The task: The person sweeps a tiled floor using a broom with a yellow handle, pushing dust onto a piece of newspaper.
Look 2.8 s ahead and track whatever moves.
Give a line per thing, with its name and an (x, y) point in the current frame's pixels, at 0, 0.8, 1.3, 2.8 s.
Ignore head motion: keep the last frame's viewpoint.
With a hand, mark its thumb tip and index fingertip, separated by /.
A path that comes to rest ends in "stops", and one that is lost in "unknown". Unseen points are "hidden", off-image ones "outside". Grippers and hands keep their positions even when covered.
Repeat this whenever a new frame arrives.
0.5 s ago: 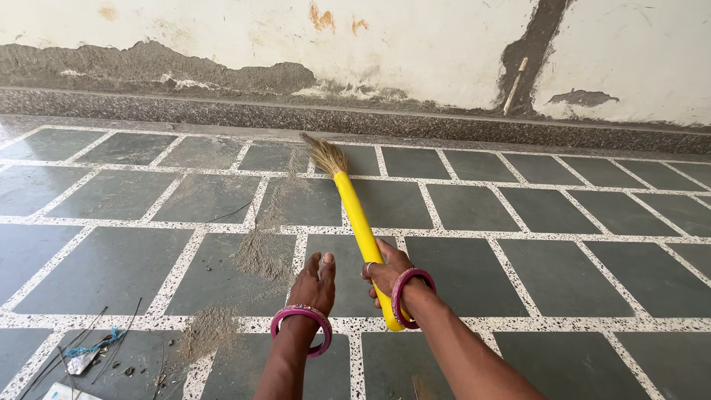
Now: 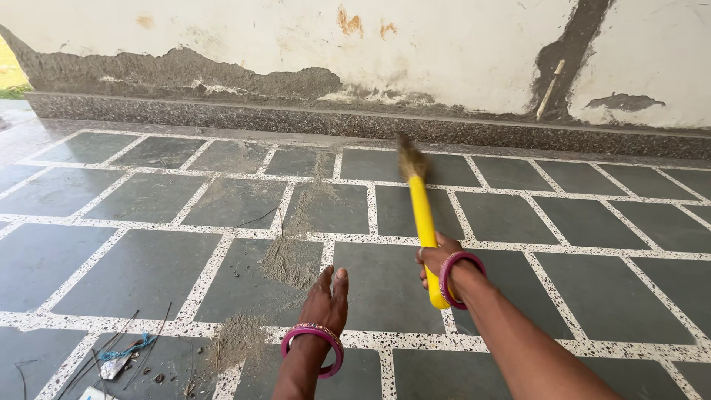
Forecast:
broom with yellow handle: (423, 214) (410, 213) (355, 223) (346, 261)
left hand: (342, 270)/(328, 271) (336, 268)/(322, 269) (325, 274)/(312, 276) (324, 248)/(310, 249)
right hand: (419, 255)/(420, 249) (412, 257)/(419, 237) (374, 287)/(378, 247) (366, 337)/(371, 287)

